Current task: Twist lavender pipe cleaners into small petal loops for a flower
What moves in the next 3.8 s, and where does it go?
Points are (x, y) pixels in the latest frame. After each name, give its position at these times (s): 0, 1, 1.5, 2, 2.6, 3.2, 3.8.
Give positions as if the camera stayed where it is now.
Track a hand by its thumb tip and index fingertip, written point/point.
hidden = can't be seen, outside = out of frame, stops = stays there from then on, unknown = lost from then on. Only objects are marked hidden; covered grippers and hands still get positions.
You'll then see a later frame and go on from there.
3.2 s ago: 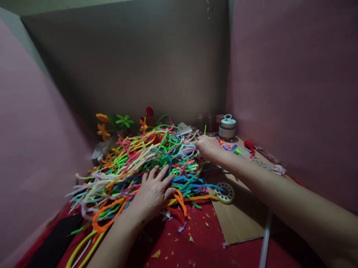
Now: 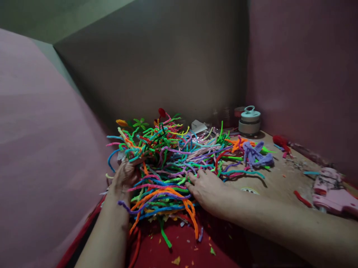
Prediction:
tangled bunch of multicolored pipe cleaners: (154, 153) (151, 148) (142, 154) stops
right hand: (196, 192)/(188, 185) (128, 183)/(128, 152) (164, 221)/(158, 190) (159, 229)/(159, 196) (168, 161)/(164, 162) (151, 175)/(148, 175) (162, 170)/(160, 171)

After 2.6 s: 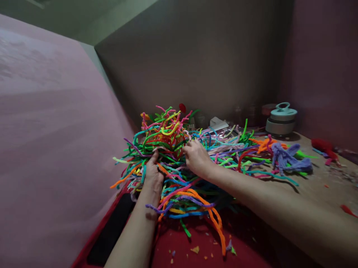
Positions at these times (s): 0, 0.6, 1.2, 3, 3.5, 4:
right hand: (188, 154)/(184, 155) (172, 165)/(168, 165) (181, 163)/(179, 163) unknown

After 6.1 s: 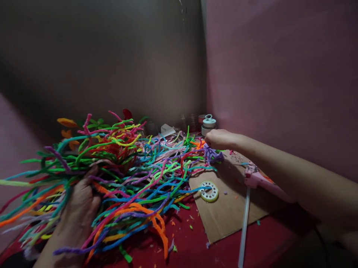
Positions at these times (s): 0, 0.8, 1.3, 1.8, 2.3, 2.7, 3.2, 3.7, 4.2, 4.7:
tangled bunch of multicolored pipe cleaners: (103, 154) (93, 161) (90, 162) (90, 161) (93, 159) (91, 160) (95, 161) (94, 162) (95, 162) (123, 172)
lavender pipe cleaner: hidden hidden hidden hidden (204, 130) (208, 140) (173, 184) (142, 245) stops
lavender pipe cleaner: hidden hidden hidden hidden hidden hidden hidden hidden (160, 140) (189, 114)
left hand: (100, 167)/(105, 162) (91, 168)/(96, 163) (93, 168)/(98, 164) (94, 169)/(98, 165) (98, 170)/(102, 164) (99, 170)/(101, 163) (96, 170)/(103, 165) (97, 169)/(101, 166) (98, 169)/(101, 165) (129, 170)/(128, 167)
right hand: (212, 144)/(210, 146) (165, 161)/(165, 163) (149, 163)/(148, 166) (142, 161)/(142, 163) (212, 134)/(213, 139) (212, 142)/(213, 145) (165, 187)/(169, 190) unknown

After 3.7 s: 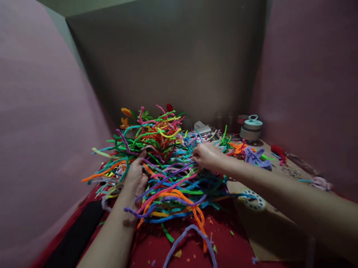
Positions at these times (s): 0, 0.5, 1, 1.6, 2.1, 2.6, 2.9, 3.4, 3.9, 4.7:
tangled bunch of multicolored pipe cleaners: (150, 144) (150, 144) (171, 158) (186, 175) (176, 167) (176, 160) (184, 166) stops
lavender pipe cleaner: hidden (201, 134) (253, 108) (235, 160) (230, 163) (230, 172) (231, 173) (230, 182) (225, 199) (218, 223)
left hand: (148, 151)/(150, 149) (148, 152)/(150, 148) (171, 157)/(170, 155) (171, 171)/(166, 153) (181, 188)/(183, 174) (177, 178)/(185, 167) (178, 188)/(183, 183) (231, 215)/(226, 188) (189, 192)/(192, 195) (168, 203)/(171, 204)

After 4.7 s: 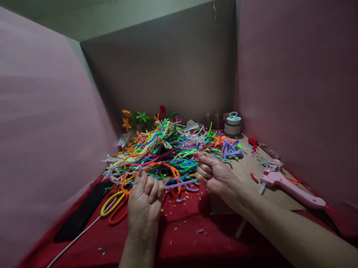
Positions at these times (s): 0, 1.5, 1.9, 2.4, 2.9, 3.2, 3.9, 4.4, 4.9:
lavender pipe cleaner: (180, 184) (173, 187) (174, 192) (177, 172) (178, 174) (181, 176) (185, 196) (182, 197) (180, 171)
left hand: (148, 172)/(150, 172) (153, 148)/(152, 143) (179, 153)/(180, 140) (163, 165)/(168, 151) (157, 162)/(159, 159) (165, 173)/(165, 166) (188, 152)/(192, 152) (188, 153)/(191, 154) (167, 149)/(167, 149)
right hand: (198, 155)/(200, 157) (200, 148)/(201, 148) (199, 149)/(202, 153) (206, 142)/(205, 142) (204, 145)/(205, 144) (204, 145)/(206, 146) (197, 152)/(194, 149) (192, 161)/(188, 155) (181, 173)/(182, 178)

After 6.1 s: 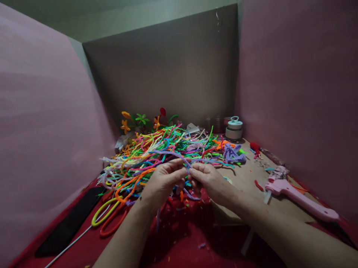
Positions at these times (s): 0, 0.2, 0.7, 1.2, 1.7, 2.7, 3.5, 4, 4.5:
lavender pipe cleaner: (186, 167) (186, 165) (182, 165) (181, 166) (178, 165) (180, 167) (180, 172) (177, 170) (174, 176)
left hand: (186, 169)/(187, 162) (187, 168)/(185, 164) (188, 168)/(187, 167) (187, 167)/(184, 169) (185, 165)/(182, 167) (187, 164)/(181, 167) (180, 161)/(179, 164) (181, 170)/(182, 166) (174, 159)/(171, 167)
right hand: (188, 170)/(192, 180) (188, 170)/(192, 180) (187, 176)/(187, 184) (189, 178)/(189, 187) (188, 174)/(189, 175) (187, 175)/(192, 179) (184, 183)/(189, 185) (185, 183)/(190, 184) (183, 193)/(187, 193)

